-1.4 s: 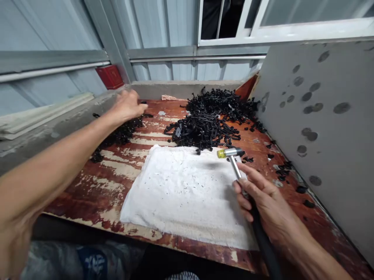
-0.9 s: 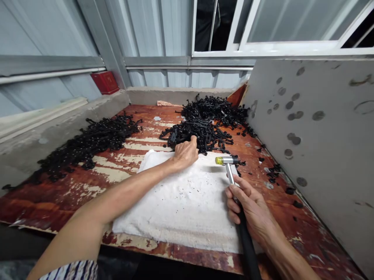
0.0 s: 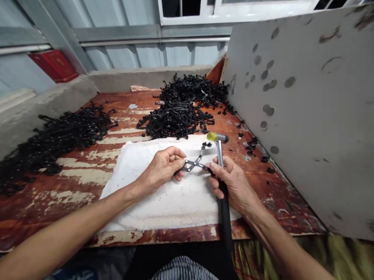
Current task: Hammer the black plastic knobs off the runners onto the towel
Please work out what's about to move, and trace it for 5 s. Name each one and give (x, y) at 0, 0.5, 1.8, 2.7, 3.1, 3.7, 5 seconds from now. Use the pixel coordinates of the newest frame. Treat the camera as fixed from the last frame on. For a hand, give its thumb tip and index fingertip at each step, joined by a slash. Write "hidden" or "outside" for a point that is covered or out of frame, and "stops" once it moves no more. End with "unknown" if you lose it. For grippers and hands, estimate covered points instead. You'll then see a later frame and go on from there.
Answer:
small mallet with yellow tip and black handle: (223, 185) (221, 184) (227, 178) (235, 163) (240, 150) (241, 166) (239, 184)
black plastic cross-shaped runner: (195, 163) (196, 162) (199, 147) stops
left hand: (184, 161)/(185, 159) (201, 155)/(197, 163) (204, 143)/(194, 151) stops
right hand: (209, 163)/(215, 164) (210, 160)/(213, 165) (223, 154)/(221, 164) (226, 151)/(220, 139) (232, 145)/(224, 124) (233, 147)/(228, 136) (231, 163)/(228, 156)

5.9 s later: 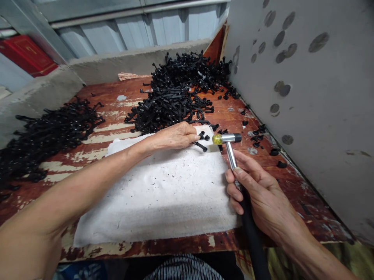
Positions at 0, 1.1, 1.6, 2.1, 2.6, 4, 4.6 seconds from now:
small mallet with yellow tip and black handle: (241, 191) (242, 164) (244, 147) (237, 151) (237, 152) (242, 167) (241, 167)
black plastic cross-shaped runner: (193, 142) (192, 142) (192, 143) (192, 143) (193, 143) (185, 141) (185, 141)
right hand: (232, 167)/(229, 153) (232, 150)/(224, 131) (232, 141)/(224, 114) (228, 143)/(213, 124) (228, 143)/(217, 122) (231, 155)/(219, 140) (232, 155)/(219, 140)

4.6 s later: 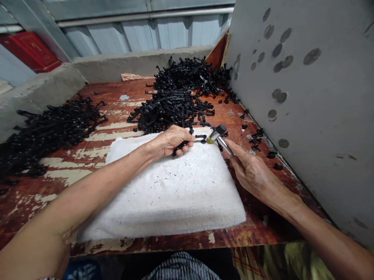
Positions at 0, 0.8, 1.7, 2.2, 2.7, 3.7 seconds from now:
small mallet with yellow tip and black handle: (241, 167) (241, 167) (241, 160) (240, 156) (248, 153) (254, 156)
right hand: (232, 155)/(220, 141) (232, 156)/(221, 140) (236, 149)/(227, 128) (233, 146)/(223, 124) (235, 145)/(226, 120) (232, 143)/(226, 138)

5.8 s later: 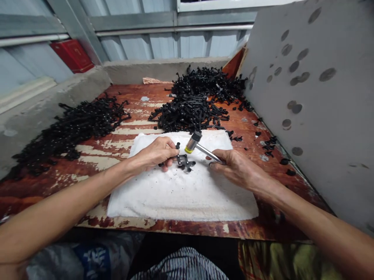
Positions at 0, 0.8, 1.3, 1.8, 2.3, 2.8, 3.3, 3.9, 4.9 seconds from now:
small mallet with yellow tip and black handle: (227, 165) (216, 182) (205, 184) (206, 175) (225, 194) (227, 196) (227, 195) (227, 194) (225, 185)
black plastic cross-shaped runner: (179, 159) (149, 172) (175, 178) (176, 174) (173, 165) stops
left hand: (180, 151)/(176, 150) (149, 168)/(146, 163) (187, 171)/(180, 166) (190, 174)/(183, 169) (180, 160)/(176, 160) (180, 161)/(177, 161) (181, 161)/(177, 162) (180, 161)/(177, 162) (181, 162)/(179, 165)
right hand: (215, 165)/(213, 167) (197, 164)/(194, 164) (184, 168)/(192, 169) (187, 163)/(191, 163) (209, 178)/(214, 186) (210, 180)/(212, 185) (211, 180)/(213, 185) (210, 179)/(212, 185) (221, 180)/(206, 155)

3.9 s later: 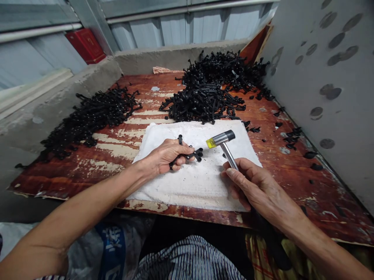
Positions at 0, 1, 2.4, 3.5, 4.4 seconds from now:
small mallet with yellow tip and black handle: (243, 184) (243, 175) (251, 181) (265, 186) (265, 185)
black plastic cross-shaped runner: (186, 155) (186, 155) (183, 158) (205, 159) (208, 159)
left hand: (193, 150)/(189, 151) (193, 151)/(191, 154) (187, 159)/(185, 152) (220, 151)/(216, 157) (220, 151)/(218, 156)
right hand: (226, 168)/(226, 175) (238, 169)/(222, 143) (240, 168)/(235, 151) (261, 162)/(252, 148) (261, 162)/(251, 147)

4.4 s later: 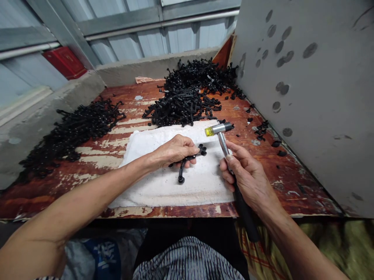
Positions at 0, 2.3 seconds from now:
small mallet with yellow tip and black handle: (233, 175) (242, 174)
right hand: (225, 155)/(222, 143) (239, 169)/(226, 148)

